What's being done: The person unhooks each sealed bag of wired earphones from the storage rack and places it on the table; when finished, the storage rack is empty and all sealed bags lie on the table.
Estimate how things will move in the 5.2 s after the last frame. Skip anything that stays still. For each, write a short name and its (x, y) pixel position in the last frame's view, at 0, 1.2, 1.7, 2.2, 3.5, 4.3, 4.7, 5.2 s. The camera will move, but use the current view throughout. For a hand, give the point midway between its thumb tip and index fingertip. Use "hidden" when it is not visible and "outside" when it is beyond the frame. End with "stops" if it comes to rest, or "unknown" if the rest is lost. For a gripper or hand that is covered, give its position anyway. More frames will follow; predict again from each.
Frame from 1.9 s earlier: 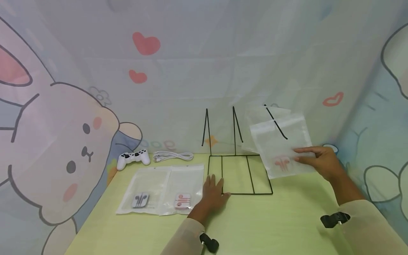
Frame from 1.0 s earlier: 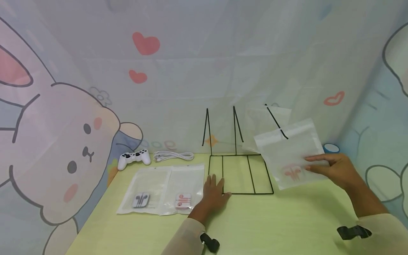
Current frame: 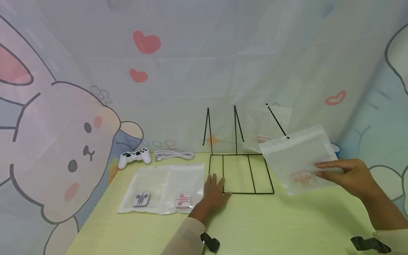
sealed bag of pink earphones: (300, 161) (300, 180) (304, 183) (305, 182) (296, 181) (293, 185) stops
right hand: (309, 169) (303, 181) (304, 184) (303, 183) (299, 178) (298, 171) (286, 158) (275, 150)

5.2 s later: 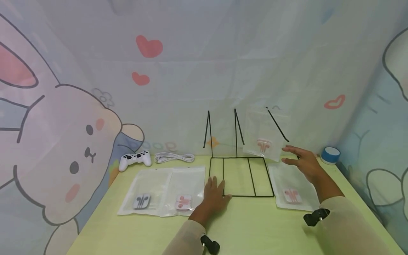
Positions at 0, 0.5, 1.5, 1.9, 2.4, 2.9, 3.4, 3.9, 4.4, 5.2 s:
sealed bag of pink earphones: (266, 135) (266, 135) (266, 134) (270, 136) (274, 140) (279, 145) (284, 150) (288, 157) (289, 159) (292, 162)
right hand: (275, 152) (268, 149) (264, 149) (269, 150) (274, 154) (281, 159) (287, 163) (290, 167) (292, 170) (294, 173)

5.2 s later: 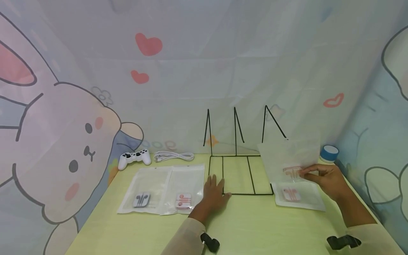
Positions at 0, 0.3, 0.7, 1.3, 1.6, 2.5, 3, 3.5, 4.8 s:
sealed bag of pink earphones: (291, 160) (291, 164) (288, 169) (288, 173) (289, 170) (303, 174) (315, 179) (327, 182) hidden
right hand: (293, 171) (294, 173) (298, 177) (298, 178) (300, 179) (310, 182) (321, 188) (332, 188) unknown

